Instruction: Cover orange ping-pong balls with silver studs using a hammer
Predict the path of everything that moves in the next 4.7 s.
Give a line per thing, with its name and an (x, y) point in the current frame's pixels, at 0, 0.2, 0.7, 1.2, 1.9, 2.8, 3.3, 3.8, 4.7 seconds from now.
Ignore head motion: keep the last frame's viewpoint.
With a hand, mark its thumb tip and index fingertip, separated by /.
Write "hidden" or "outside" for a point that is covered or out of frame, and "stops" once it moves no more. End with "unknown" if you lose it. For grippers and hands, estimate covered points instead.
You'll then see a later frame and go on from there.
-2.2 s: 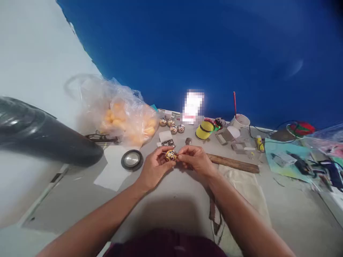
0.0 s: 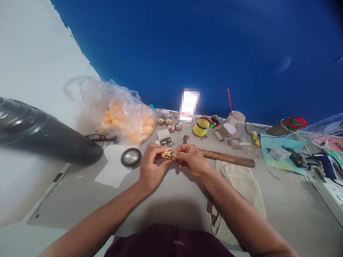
claw hammer with wooden handle: (217, 156) (217, 156) (217, 156) (217, 156) (217, 156) (216, 155) (209, 152) (207, 151) (205, 148)
left hand: (173, 158)/(168, 152) (172, 158)/(168, 152) (176, 160)/(168, 149) (176, 158)/(172, 147) (170, 156)/(173, 153) (172, 159)/(170, 147) (174, 159)/(172, 150) (172, 160)/(171, 158) (173, 160)/(172, 157)
right hand: (172, 156)/(174, 157) (171, 155)/(174, 158) (178, 149)/(180, 155) (179, 146)/(182, 153) (169, 162)/(177, 160) (194, 152)/(196, 150) (184, 150)/(189, 150) (183, 151)/(184, 147) (185, 149)/(185, 148)

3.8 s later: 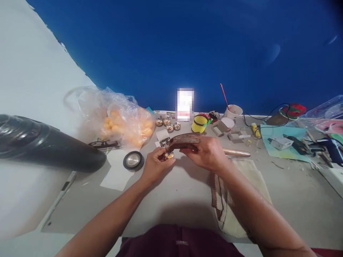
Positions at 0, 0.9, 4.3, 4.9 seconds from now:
claw hammer with wooden handle: (205, 147) (202, 144) (216, 151) (216, 151)

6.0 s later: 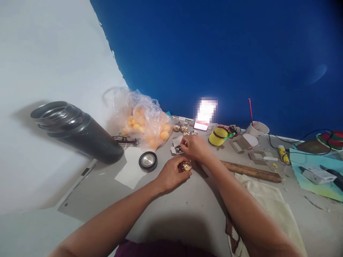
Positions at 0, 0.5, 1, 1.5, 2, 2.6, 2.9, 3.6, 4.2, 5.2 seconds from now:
orange ping-pong ball with silver studs: (186, 166) (185, 160) (186, 159) (186, 160) (186, 160) (187, 161) (187, 162) (186, 162) stops
left hand: (190, 173)/(191, 164) (191, 168)/(189, 157) (192, 164)/(189, 154) (191, 166)/(187, 155) (191, 166)/(189, 157) (191, 167)/(189, 159) (193, 167)/(189, 160) (191, 166)/(190, 158) (190, 166)/(188, 158) (188, 166)/(190, 160)
right hand: (184, 144)/(183, 147) (186, 140)/(187, 141) (197, 158)/(200, 162) (195, 161)/(195, 164) (191, 163)/(192, 164) (193, 163)/(193, 164) (193, 164)/(193, 165) (193, 164)/(194, 165) (194, 164)/(194, 167) (192, 166)/(194, 168)

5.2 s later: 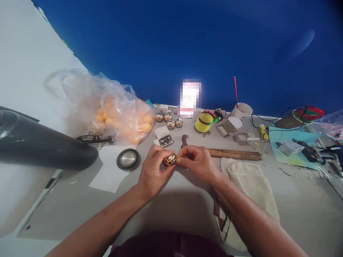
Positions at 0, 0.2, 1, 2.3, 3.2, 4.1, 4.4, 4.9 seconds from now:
orange ping-pong ball with silver studs: (170, 160) (171, 160) (167, 156) stops
claw hammer with wooden handle: (218, 153) (218, 153) (218, 152) (210, 136) (212, 153) (215, 157) stops
right hand: (176, 160)/(179, 162) (177, 162)/(180, 162) (193, 151)/(193, 145) (177, 138)/(179, 132) (183, 152)/(188, 147) (186, 151)/(188, 146) (185, 152)/(188, 148) (188, 149)/(192, 144)

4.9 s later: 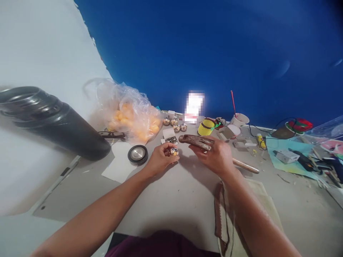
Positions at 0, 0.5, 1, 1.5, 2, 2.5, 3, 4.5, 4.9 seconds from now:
orange ping-pong ball with silver studs: (174, 151) (170, 149) (164, 149) (168, 152) (169, 152) (168, 152) (168, 152) (178, 152) (177, 153)
claw hammer with wooden handle: (215, 153) (223, 154) (220, 156) stops
left hand: (179, 158)/(177, 149) (176, 153)/(172, 147) (168, 151)/(169, 145) (170, 153)/(172, 149) (170, 154)/(173, 148) (171, 154)/(173, 148) (170, 154)/(173, 147) (183, 157)/(181, 147) (185, 159)/(180, 148)
right hand: (192, 147)/(195, 144) (194, 153)/(196, 150) (193, 150)/(193, 148) (192, 143)/(192, 147) (176, 140)/(177, 141) (178, 137)/(178, 138) (178, 137)/(177, 140) (189, 149)/(189, 149) (184, 154)/(184, 153)

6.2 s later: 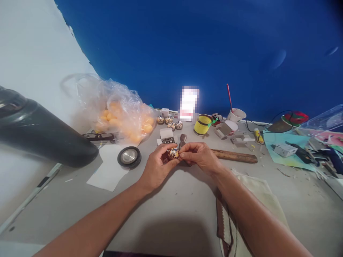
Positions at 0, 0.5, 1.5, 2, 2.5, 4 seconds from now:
left hand: (181, 159)/(176, 147) (180, 158)/(177, 147) (180, 161)/(178, 150) (184, 166)/(182, 153) (181, 159)/(180, 151) (178, 157)/(175, 149)
right hand: (179, 156)/(180, 155) (179, 156)/(180, 156) (177, 158)/(180, 158) (180, 152)/(185, 154) (181, 147)/(186, 154) (186, 147)/(192, 148)

